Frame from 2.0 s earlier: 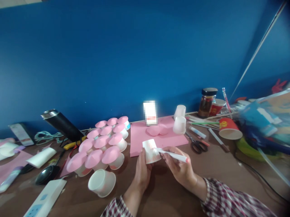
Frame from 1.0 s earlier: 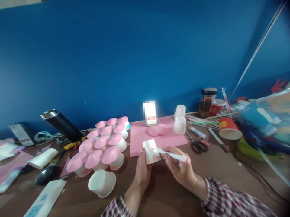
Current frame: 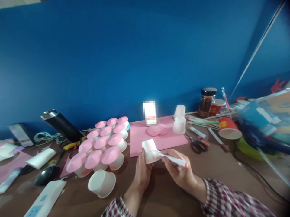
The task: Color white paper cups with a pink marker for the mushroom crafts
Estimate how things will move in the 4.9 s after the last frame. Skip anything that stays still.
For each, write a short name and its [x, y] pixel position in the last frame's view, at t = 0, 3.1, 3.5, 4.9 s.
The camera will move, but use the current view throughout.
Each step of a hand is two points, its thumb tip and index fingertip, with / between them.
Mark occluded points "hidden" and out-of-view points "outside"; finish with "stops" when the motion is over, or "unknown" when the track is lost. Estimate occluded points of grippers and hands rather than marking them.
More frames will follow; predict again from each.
pink marker with white barrel: [171, 159] [166, 153] [166, 154] [168, 152]
right hand: [164, 156]/[162, 156] [162, 155]/[159, 149] [161, 156]/[159, 149] [165, 153]/[161, 145]

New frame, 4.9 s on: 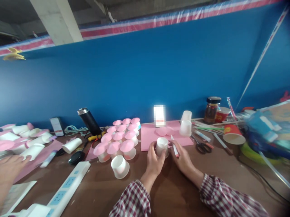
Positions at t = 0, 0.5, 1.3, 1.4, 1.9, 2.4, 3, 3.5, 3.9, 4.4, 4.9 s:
white paper cup: [162, 147] [164, 150] [160, 147] [160, 146] [157, 149] [160, 145] [156, 144] [153, 146] [154, 146] [158, 146] hidden
pink marker with white barrel: [174, 147] [176, 145] [177, 144] [176, 145] [173, 148] [176, 144] [177, 145] [180, 147] [180, 148] [181, 151] [176, 156]
left hand: [165, 149]/[158, 141] [169, 153]/[159, 141] [153, 142]/[157, 142] [154, 142]/[157, 142] [155, 142]/[156, 142] [157, 144]/[157, 140] [151, 142]/[154, 142] [147, 140]/[156, 140] [147, 140]/[157, 141] [153, 141]/[157, 142] unknown
right hand: [172, 148]/[169, 141] [173, 146]/[170, 140] [174, 144]/[170, 140] [173, 145]/[170, 140] [166, 153]/[167, 145] [169, 147]/[169, 141] [173, 145]/[171, 141] [177, 146]/[172, 141] [176, 146]/[173, 144] [176, 150]/[174, 148] [171, 154]/[168, 153]

